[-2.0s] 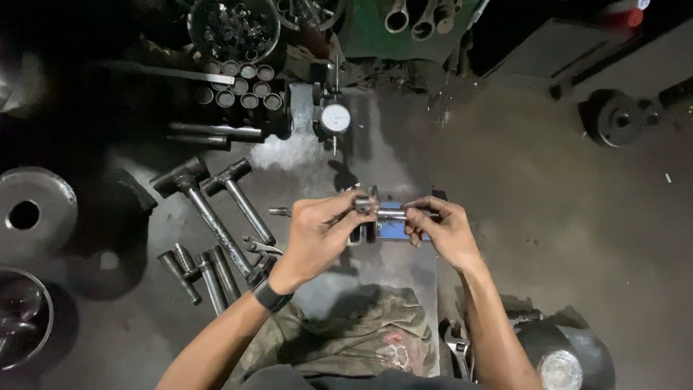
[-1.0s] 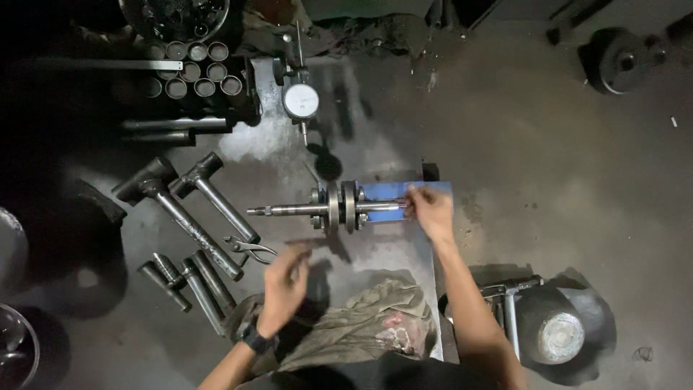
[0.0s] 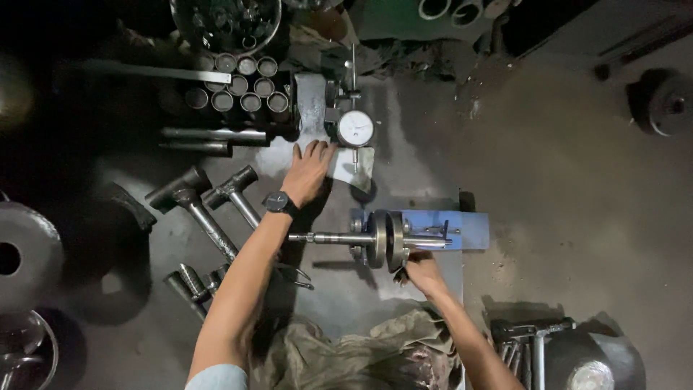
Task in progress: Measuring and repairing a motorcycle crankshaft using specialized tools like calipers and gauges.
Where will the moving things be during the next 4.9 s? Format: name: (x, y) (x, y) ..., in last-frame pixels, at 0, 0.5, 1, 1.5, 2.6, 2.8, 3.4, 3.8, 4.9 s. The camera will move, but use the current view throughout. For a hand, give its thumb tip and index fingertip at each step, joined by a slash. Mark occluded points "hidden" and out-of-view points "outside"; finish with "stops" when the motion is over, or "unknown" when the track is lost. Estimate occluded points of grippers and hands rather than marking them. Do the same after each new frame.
white sheet of paper: (344, 166) (306, 220) stops
left hand: (316, 172)/(328, 142) (277, 239)/(292, 195) (345, 270)/(333, 233) (339, 245)/(347, 229) (331, 243)/(339, 236) (331, 244)/(340, 236) (333, 243)/(344, 235) (335, 247)/(344, 232) (331, 250)/(340, 240)
right hand: (400, 256)/(395, 266) (410, 256)/(405, 259) (403, 222)/(397, 221) (401, 237)/(401, 235) (381, 254)/(379, 222) (380, 251)/(380, 217) (400, 238)/(403, 215) (413, 239)/(417, 233) (373, 259)/(379, 215)

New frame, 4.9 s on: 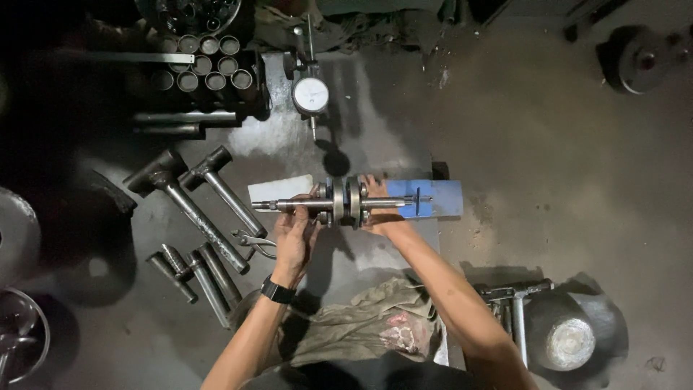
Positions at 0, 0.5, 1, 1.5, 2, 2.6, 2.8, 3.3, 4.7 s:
left hand: (302, 206)/(311, 199) (311, 208)/(314, 192) (311, 206)/(316, 191) (312, 206)/(316, 191) (317, 210)/(318, 194) (329, 217)/(330, 206) (328, 216)/(331, 205) (322, 216)/(327, 200) (328, 222)/(330, 210)
right hand: (351, 223)/(355, 180) (355, 224)/(349, 192) (359, 224)/(350, 188) (359, 221)/(350, 182) (397, 186)/(397, 181) (389, 198)/(389, 201) (389, 208)/(389, 193) (393, 201)/(391, 201) (391, 211)/(393, 192)

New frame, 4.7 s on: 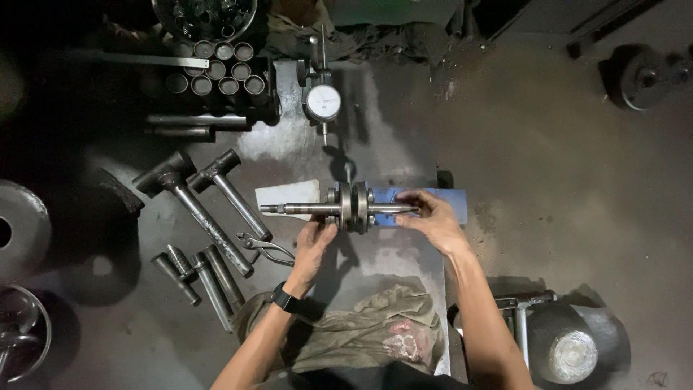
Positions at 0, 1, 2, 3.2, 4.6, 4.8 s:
left hand: (334, 228)/(336, 217) (333, 229)/(332, 214) (324, 226)/(330, 218) (325, 225)/(321, 203) (330, 231)/(328, 212) (329, 231)/(328, 213)
right hand: (397, 218)/(399, 200) (403, 204)/(398, 213) (371, 227)/(375, 190) (391, 206)/(397, 182) (404, 206)/(397, 210) (400, 207)/(396, 219)

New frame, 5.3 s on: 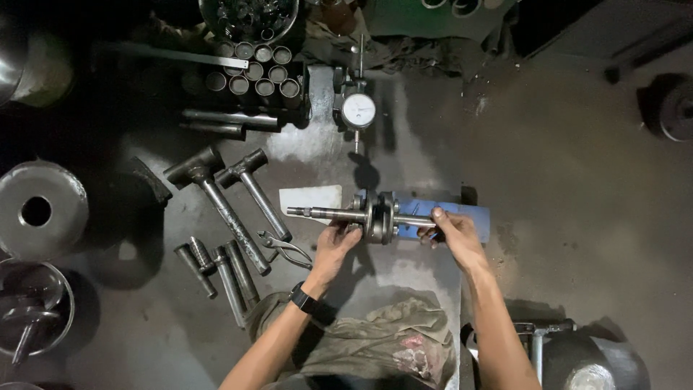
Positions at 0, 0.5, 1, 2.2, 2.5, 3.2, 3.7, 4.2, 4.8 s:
steel motorcycle crankshaft: (378, 218) (376, 216) (374, 215) (380, 217) (387, 218) (406, 221) (394, 222) (391, 224) (384, 223)
smaller steel hammer: (253, 192) (253, 192) (253, 192) (253, 192) (253, 192) (248, 201) (196, 235) (204, 230) (204, 230)
left hand: (358, 233)/(356, 217) (359, 232)/(358, 216) (358, 229)/(358, 219) (342, 215)/(350, 201) (327, 235)/(327, 218) (261, 226)/(270, 218) (202, 264)/(222, 251) (286, 225)/(304, 199) (328, 146)/(336, 146)
right hand: (434, 211)/(423, 223) (424, 231)/(427, 207) (431, 225)/(425, 223) (442, 226)/(449, 226) (445, 229)/(452, 221) (453, 229)/(459, 215) (446, 229)/(456, 213) (448, 232)/(457, 220) (421, 222)/(422, 217)

